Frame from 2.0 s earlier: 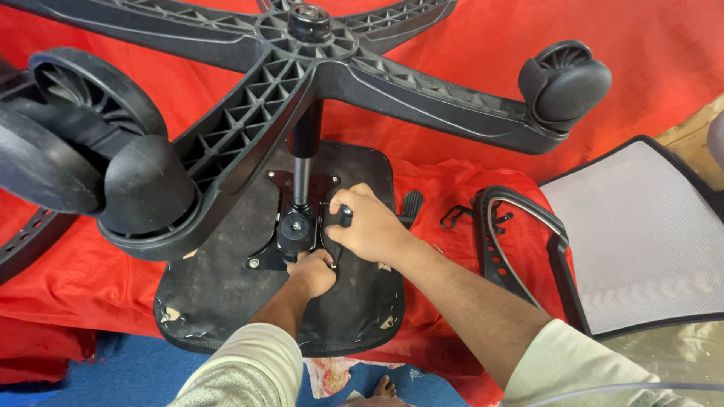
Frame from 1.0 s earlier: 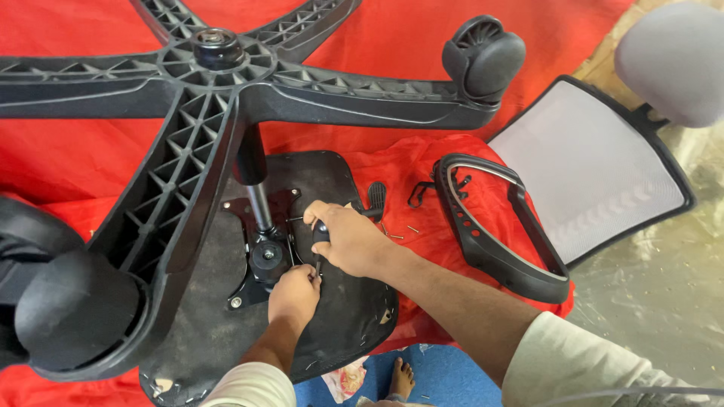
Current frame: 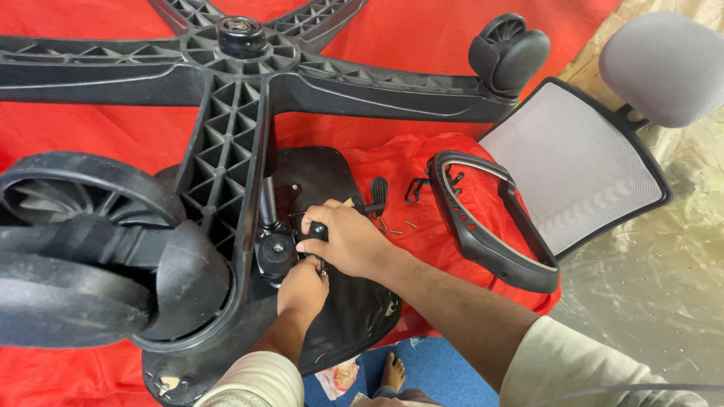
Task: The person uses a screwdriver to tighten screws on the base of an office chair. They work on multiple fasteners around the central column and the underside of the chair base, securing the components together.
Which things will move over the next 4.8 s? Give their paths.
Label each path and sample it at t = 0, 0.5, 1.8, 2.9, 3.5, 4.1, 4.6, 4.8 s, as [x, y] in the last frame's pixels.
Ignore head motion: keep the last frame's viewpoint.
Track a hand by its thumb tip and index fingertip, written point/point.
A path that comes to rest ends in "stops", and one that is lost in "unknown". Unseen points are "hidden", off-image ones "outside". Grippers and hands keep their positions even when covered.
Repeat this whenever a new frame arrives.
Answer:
black-handled screwdriver: [319, 239] [321, 235] [326, 240] [356, 227] [399, 228] [427, 230] stops
silver screw with washer: [321, 272] [325, 275] [315, 271] [310, 272] [343, 255] [386, 235] [382, 228] [377, 227]
left hand: [325, 274]/[321, 268] [331, 279]/[325, 276] [324, 274]/[319, 268] [320, 267]/[307, 273] [349, 256]/[339, 254] [391, 238]/[383, 235] [386, 229]/[381, 230] [380, 231]/[376, 228]
right hand: [303, 250]/[310, 233] [321, 242]/[306, 224] [327, 252]/[314, 235] [352, 230]/[355, 214] [435, 210]/[428, 218] [468, 221]/[458, 226] [463, 212]/[453, 217] [461, 208]/[452, 213]

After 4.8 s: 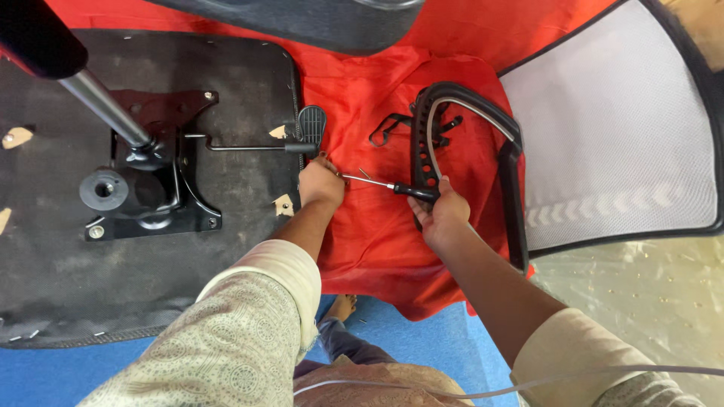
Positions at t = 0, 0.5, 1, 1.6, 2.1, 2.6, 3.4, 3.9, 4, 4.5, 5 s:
black-handled screwdriver: [399, 189] [379, 176] [298, 172] [123, 179] [89, 181] [58, 179] [39, 176] [7, 187] outside outside [16, 180]
left hand: [339, 178]/[335, 174] [326, 183]/[323, 172] [225, 211]/[226, 199] [119, 236]/[126, 201] [128, 232]/[144, 195] [156, 215]/[155, 194] [141, 245]/[154, 192] [121, 261]/[161, 210] [117, 263]/[163, 214] [110, 249]/[162, 211] [104, 252]/[157, 210]
right hand: [446, 179]/[434, 181] [421, 155]/[419, 161] [310, 150]/[323, 143] [118, 164]/[137, 139] [91, 179]/[89, 151] [43, 172]/[56, 143] outside/[39, 134] outside/[10, 169] outside outside outside/[25, 185]

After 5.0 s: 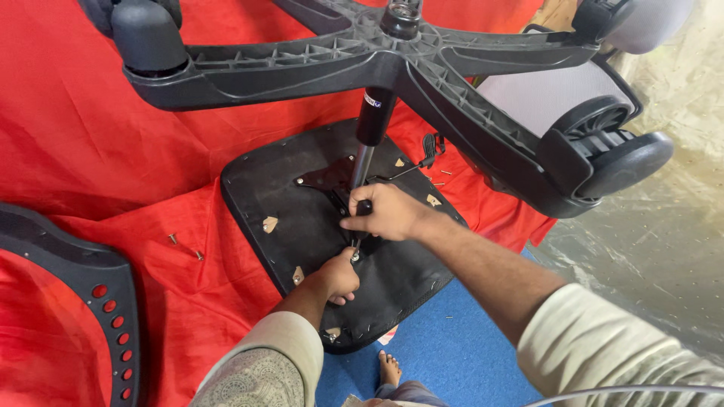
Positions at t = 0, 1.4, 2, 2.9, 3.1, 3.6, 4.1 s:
left hand: [351, 285]/[354, 248] [349, 281]/[357, 251] [355, 285]/[355, 247] [355, 286]/[353, 252] [348, 250]/[347, 242] [371, 126]/[342, 117] [380, 124]/[364, 111]
right hand: [348, 227]/[361, 221] [351, 235]/[350, 196] [360, 233]/[360, 206] [361, 220]/[363, 209] [368, 220]/[369, 197] stops

